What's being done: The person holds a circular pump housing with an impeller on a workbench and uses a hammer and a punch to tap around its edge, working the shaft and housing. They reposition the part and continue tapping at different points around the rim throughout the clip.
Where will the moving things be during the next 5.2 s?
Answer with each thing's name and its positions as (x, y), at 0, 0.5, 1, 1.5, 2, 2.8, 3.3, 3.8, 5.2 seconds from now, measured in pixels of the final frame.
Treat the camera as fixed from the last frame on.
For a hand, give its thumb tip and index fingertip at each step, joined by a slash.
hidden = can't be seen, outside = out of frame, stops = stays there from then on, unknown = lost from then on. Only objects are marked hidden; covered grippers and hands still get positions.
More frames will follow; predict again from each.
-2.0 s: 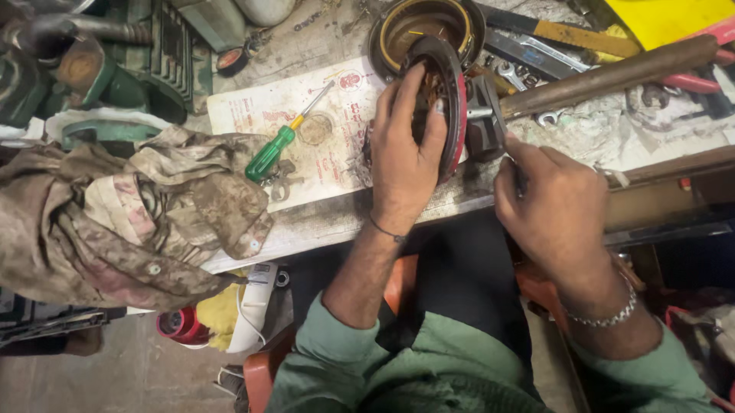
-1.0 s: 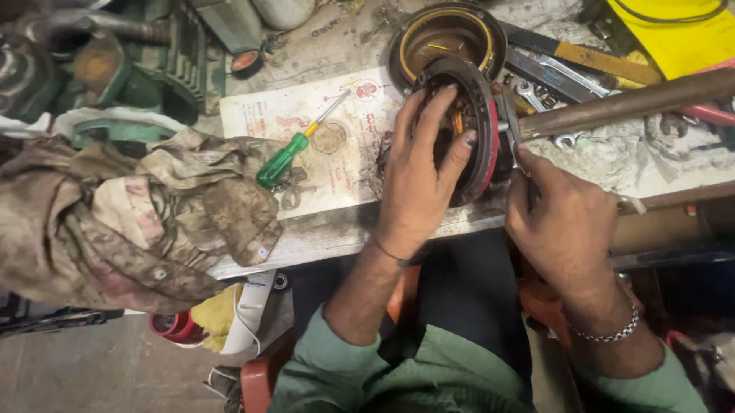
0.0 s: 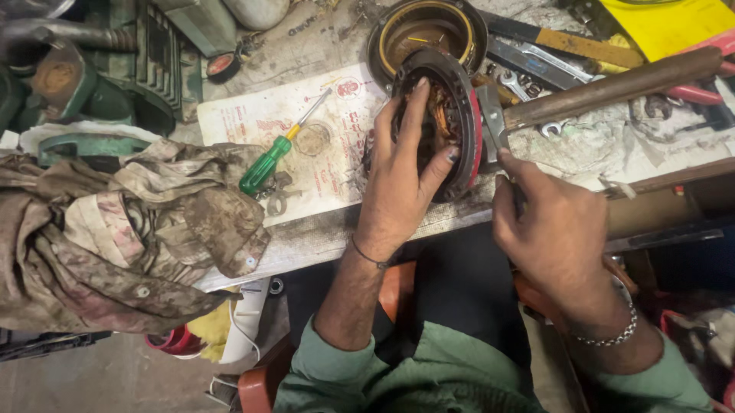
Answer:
flat metal file: (497, 133) (497, 134) (496, 128) (497, 125) (497, 124) (496, 139) (492, 142) (490, 142) (481, 143)
left hand: (455, 150)/(419, 83) (456, 152)/(419, 84) (459, 158)/(426, 90) (455, 159)/(422, 86) (450, 167)/(424, 87) (453, 157)/(415, 87) (451, 158)/(415, 85) (450, 166)/(409, 90) (454, 154)/(405, 86)
right hand: (500, 175)/(501, 149) (499, 174)/(502, 150) (503, 170)/(505, 144) (505, 170)/(506, 144) (502, 170)/(506, 144) (502, 179)/(503, 153) (497, 177)/(498, 152) (494, 180)/(495, 154) (486, 183)/(488, 153)

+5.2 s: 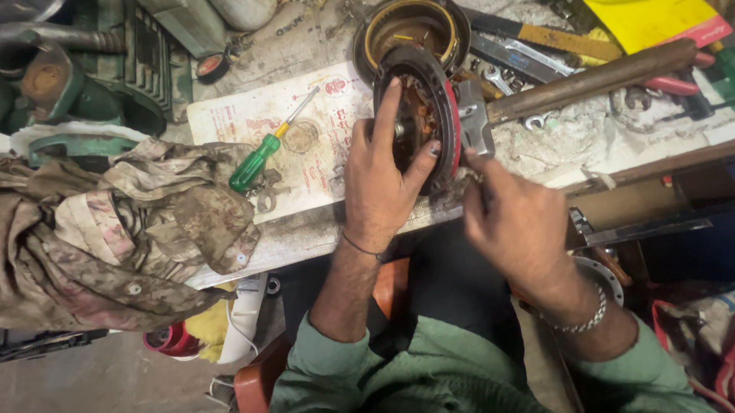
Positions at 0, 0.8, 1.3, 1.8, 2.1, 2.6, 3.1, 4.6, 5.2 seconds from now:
flat metal file: (469, 138) (479, 114) (479, 110) (475, 112) (473, 121) (470, 139) (465, 145) (459, 150) (476, 112)
right hand: (475, 177)/(476, 147) (482, 156)/(483, 135) (477, 153)/(478, 131) (472, 155)/(470, 131) (477, 159)/(477, 136) (476, 167)/(473, 140) (471, 172)/(468, 144) (463, 159)/(460, 138) (476, 152)/(476, 130)

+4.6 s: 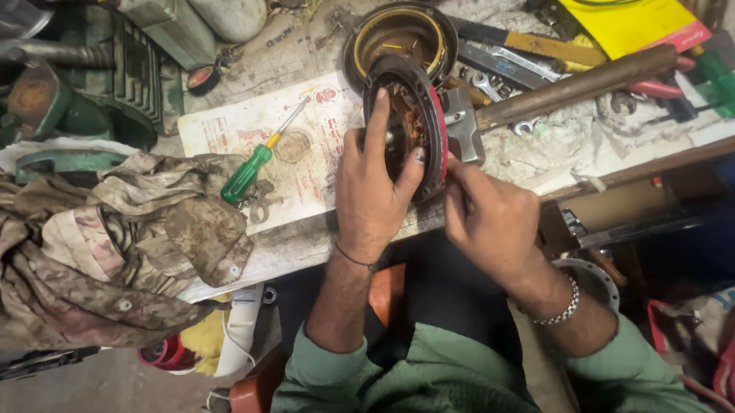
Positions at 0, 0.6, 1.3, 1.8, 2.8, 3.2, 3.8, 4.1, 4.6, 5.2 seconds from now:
flat metal file: (450, 156) (466, 118) (463, 120) (462, 121) (467, 118) (486, 110) (493, 105) (497, 103) (476, 142) (453, 154)
left hand: (423, 155)/(379, 92) (429, 151)/(369, 91) (420, 153)/(372, 92) (418, 171)/(383, 93) stops
right hand: (455, 164)/(452, 144) (467, 157)/(467, 136) (465, 159)/(464, 140) (464, 171)/(468, 149) (482, 150)/(481, 132) (510, 136)/(503, 121) (502, 136)/(513, 110) (507, 135)/(515, 108) (492, 152)/(486, 137) (466, 181)/(462, 154)

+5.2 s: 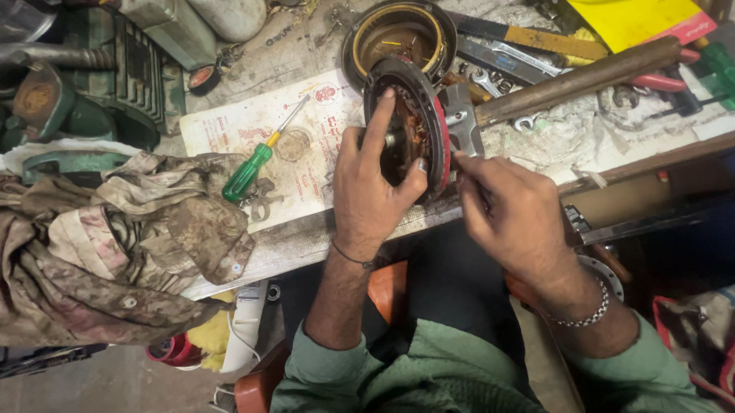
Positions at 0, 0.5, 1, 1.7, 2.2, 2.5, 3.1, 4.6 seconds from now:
flat metal file: (454, 150) (457, 156) (462, 154) (467, 126) (465, 124) (465, 126) (464, 133) (462, 144)
left hand: (418, 170)/(384, 93) (416, 168)/(385, 92) (429, 148)/(353, 96) (417, 156)/(381, 89) (418, 141)/(388, 83) (419, 135)/(387, 80) (431, 146)/(382, 82) (421, 171)/(386, 92)
right hand: (467, 177)/(462, 151) (472, 179)/(469, 155) (468, 177)/(468, 156) (478, 162)/(479, 146) (474, 164)/(475, 145) (475, 165)/(478, 148) (473, 169)/(472, 141) (469, 175)/(463, 152)

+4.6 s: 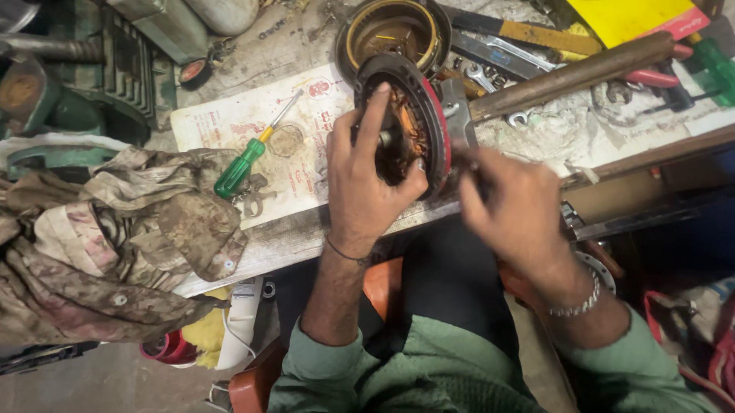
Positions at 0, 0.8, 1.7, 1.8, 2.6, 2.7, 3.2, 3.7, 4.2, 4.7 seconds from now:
round red-rimmed motor housing with copper windings and shaft: (408, 125) (403, 124) (403, 125) (403, 122) (403, 124) (399, 122) (398, 123) (395, 120) (397, 120) (390, 113)
flat metal file: (457, 140) (458, 140) (457, 127) (465, 135) (457, 116) (456, 115) (452, 130) (453, 131) (452, 134) (444, 131)
left hand: (416, 167)/(381, 87) (415, 151)/(370, 83) (423, 153)/(364, 85) (422, 155)/(365, 86) (416, 165)/(365, 87) (410, 167)/(367, 90) (412, 148)/(361, 91) (409, 137)/(358, 92) (409, 163)/(359, 86) (401, 144)/(355, 82)
right hand: (464, 171)/(458, 148) (461, 170)/(461, 146) (465, 165)/(464, 143) (465, 166)/(463, 141) (467, 160)/(470, 135) (466, 156)/(468, 135) (455, 167)/(455, 144) (453, 171)/(455, 149) (450, 171)/(455, 151) (440, 174)/(448, 144)

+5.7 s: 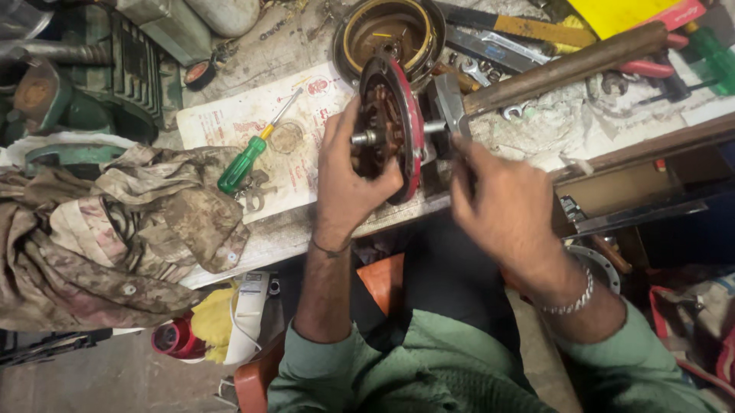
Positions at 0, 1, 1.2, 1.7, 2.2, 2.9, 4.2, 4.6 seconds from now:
round red-rimmed motor housing with copper windings and shaft: (392, 126) (399, 135) (401, 137) (403, 139) (394, 131) (398, 137) (403, 141) (407, 144)
flat metal file: (454, 116) (453, 117) (455, 141) (457, 143) (452, 140) (443, 145) (458, 147) (461, 146)
left hand: (393, 162)/(360, 96) (405, 181)/(365, 100) (405, 189)/(372, 97) (405, 193)/(376, 100) (402, 171)/(359, 91) (404, 178)/(365, 104) (409, 188)/(374, 101) (413, 191)/(379, 104)
right hand: (453, 170)/(456, 138) (457, 161)/(453, 134) (467, 169)/(458, 139) (469, 167)/(462, 142) (448, 180)/(449, 143) (455, 174)/(449, 142) (467, 169)/(461, 145) (471, 171)/(463, 145)

